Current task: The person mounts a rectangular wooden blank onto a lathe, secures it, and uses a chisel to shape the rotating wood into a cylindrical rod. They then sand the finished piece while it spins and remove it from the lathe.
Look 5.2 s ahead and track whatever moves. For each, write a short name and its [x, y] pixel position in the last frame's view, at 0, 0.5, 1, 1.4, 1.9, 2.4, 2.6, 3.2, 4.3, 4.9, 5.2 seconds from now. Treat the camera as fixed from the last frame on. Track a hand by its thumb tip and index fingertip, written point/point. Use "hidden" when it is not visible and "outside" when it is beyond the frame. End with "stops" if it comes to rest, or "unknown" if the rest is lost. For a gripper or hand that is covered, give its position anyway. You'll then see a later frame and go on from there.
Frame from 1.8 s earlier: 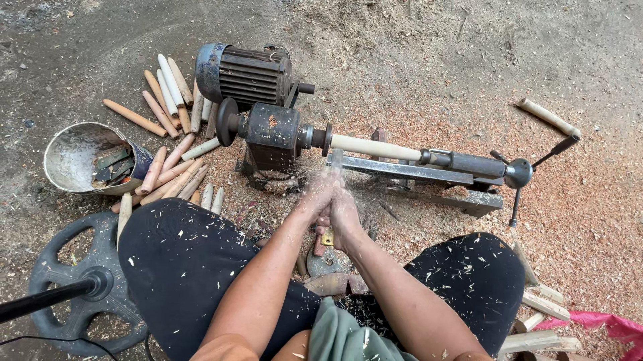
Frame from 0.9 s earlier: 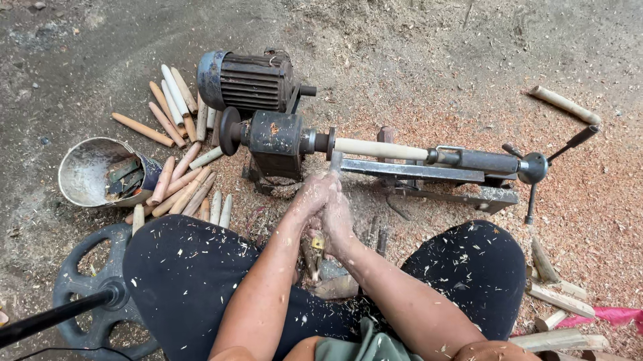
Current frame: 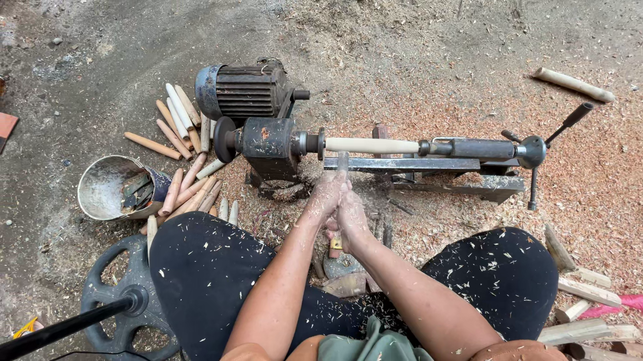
flat chisel with yellow handle: [339, 202] [359, 202] [370, 202] [378, 202] [396, 205] [418, 206] [417, 205] [411, 205] [393, 205] [383, 207] [377, 206]
left hand: [344, 171]/[351, 183] [363, 167]/[365, 188] [374, 174]/[376, 191] [381, 174]/[382, 194] [397, 174]/[401, 192] [410, 173]/[418, 191] [410, 173]/[419, 191] [407, 176]/[413, 189] [392, 173]/[398, 191] [383, 175]/[390, 190] [377, 175]/[383, 192]
right hand: [344, 183]/[332, 192] [362, 186]/[354, 192] [374, 195]/[362, 198] [383, 197]/[373, 193] [400, 195]/[389, 198] [418, 189]/[413, 203] [418, 185]/[413, 203] [412, 186]/[403, 199] [397, 190]/[386, 204] [385, 192]/[376, 208] [379, 190]/[369, 204]

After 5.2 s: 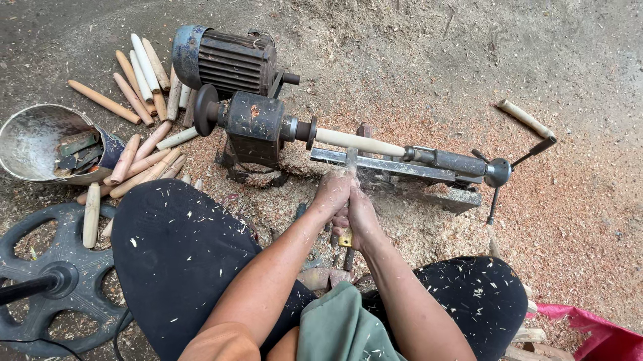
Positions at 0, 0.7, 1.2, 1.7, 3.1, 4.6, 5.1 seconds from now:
flat chisel with yellow handle: [348, 199] [331, 194] [323, 192] [319, 193] [333, 195] [360, 200] [373, 206]
left hand: [353, 169]/[355, 187] [336, 163]/[338, 181] [330, 158]/[332, 176] [329, 156]/[329, 179] [343, 164]/[346, 178] [367, 171]/[368, 189] [376, 176]/[379, 190]
right hand: [354, 183]/[341, 195] [330, 181]/[321, 193] [327, 174]/[314, 186] [325, 175]/[310, 182] [343, 174]/[329, 185] [373, 187]/[357, 187] [382, 188]/[370, 196]

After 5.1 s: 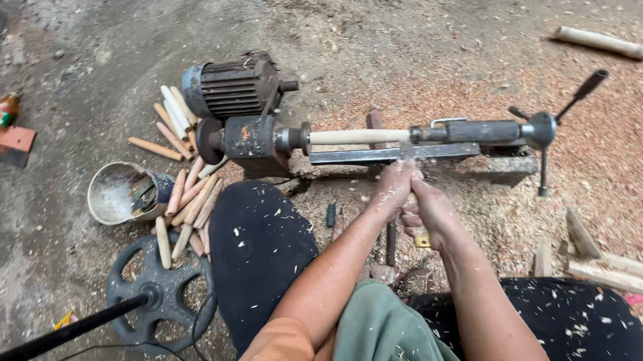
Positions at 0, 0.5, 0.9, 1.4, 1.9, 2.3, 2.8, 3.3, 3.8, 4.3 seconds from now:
flat chisel with yellow handle: [414, 197] [418, 190] [413, 189] [408, 189] [395, 190] [387, 190] [375, 192] [375, 220] [359, 230] [359, 230]
left hand: [411, 164]/[418, 177] [414, 157]/[423, 171] [409, 155]/[418, 169] [405, 158]/[413, 168] [392, 158]/[398, 172] [385, 157]/[393, 173] [368, 158]/[379, 174] [346, 200]/[351, 212] [339, 179]/[338, 190] [369, 192]/[366, 204]
right hand: [415, 178]/[405, 189] [413, 176]/[409, 191] [409, 173]/[404, 193] [405, 173]/[399, 193] [389, 177]/[383, 193] [383, 180]/[375, 193] [368, 176]/[362, 195] [374, 221]/[385, 225] [384, 227]/[386, 224] [382, 224]/[384, 224]

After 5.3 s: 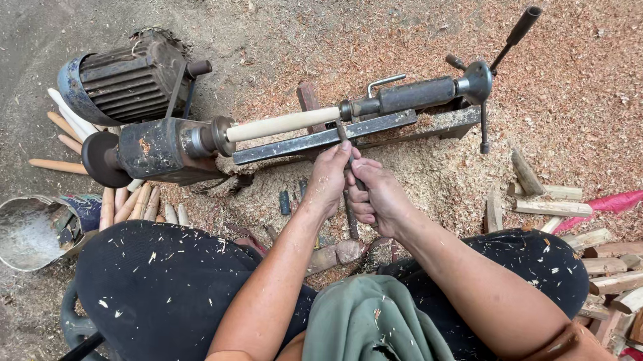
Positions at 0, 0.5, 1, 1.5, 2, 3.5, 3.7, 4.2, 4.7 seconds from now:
narrow dark metal chisel: [351, 157] [351, 156] [351, 157] [350, 157] [354, 157] [352, 156] [352, 156] [352, 160] [341, 192]
left hand: [347, 142]/[359, 156] [346, 141]/[358, 157] [346, 141]/[358, 157] [346, 140]/[358, 156] [350, 140]/[362, 156] [348, 138]/[362, 154] [348, 137]/[363, 154] [352, 141]/[367, 157] [315, 184]/[316, 199]
right hand: [355, 160]/[354, 180] [355, 159]/[353, 177] [354, 159]/[352, 178] [354, 158]/[354, 175] [360, 157]/[357, 176] [357, 155]/[357, 174] [357, 154]/[357, 174] [362, 160]/[360, 182] [346, 190]/[358, 193]

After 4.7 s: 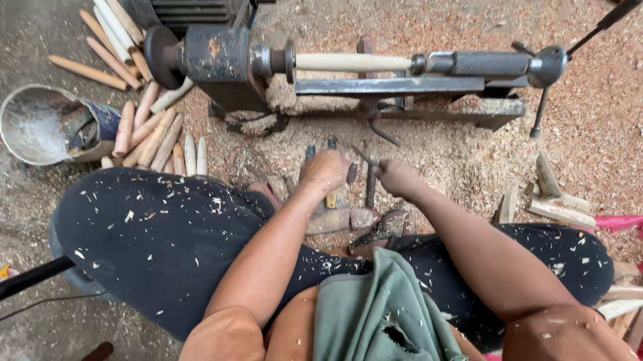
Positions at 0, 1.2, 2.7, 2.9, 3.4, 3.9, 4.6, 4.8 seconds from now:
narrow dark metal chisel: [373, 163] [356, 176] stops
pointed turning knife with red handle: [319, 171] [319, 171] [349, 132] [336, 122] [331, 117] stops
left hand: [348, 150]/[342, 167] [275, 121]/[283, 120] [344, 121]/[360, 135] [330, 105]/[353, 110] [321, 100]/[346, 110] [321, 98]/[343, 117] stops
right hand: [371, 167]/[380, 173] [301, 205]/[304, 199] [354, 129]/[350, 146] [341, 111]/[340, 130] [334, 103]/[332, 122] stops

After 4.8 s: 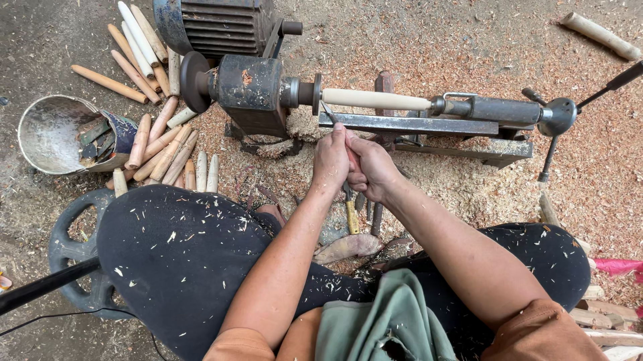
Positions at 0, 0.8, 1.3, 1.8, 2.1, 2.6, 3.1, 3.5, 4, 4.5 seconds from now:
flat chisel with yellow handle: [351, 210] [348, 209] [355, 216] [340, 177] [334, 170] [330, 164] [340, 170] [351, 169] [371, 175] [385, 178]
pointed turning knife with red handle: [346, 143] hidden hidden hidden hidden hidden hidden hidden hidden [323, 187]
left hand: [337, 123]/[353, 145] [318, 143]/[316, 168] [340, 179]/[327, 198] [345, 136]/[355, 154] [342, 133]/[351, 150] [337, 130]/[346, 147] [343, 138]/[349, 150] [350, 136]/[352, 156] [368, 141]/[371, 159] [380, 144]/[381, 161]
right hand: [350, 131]/[347, 150] [343, 193]/[347, 190] [354, 196]/[348, 207] [346, 153]/[335, 160] [343, 148]/[330, 157] [338, 144]/[324, 147] [344, 148]/[328, 156] [353, 150]/[335, 160] [372, 158]/[356, 168] [385, 160]/[374, 175]

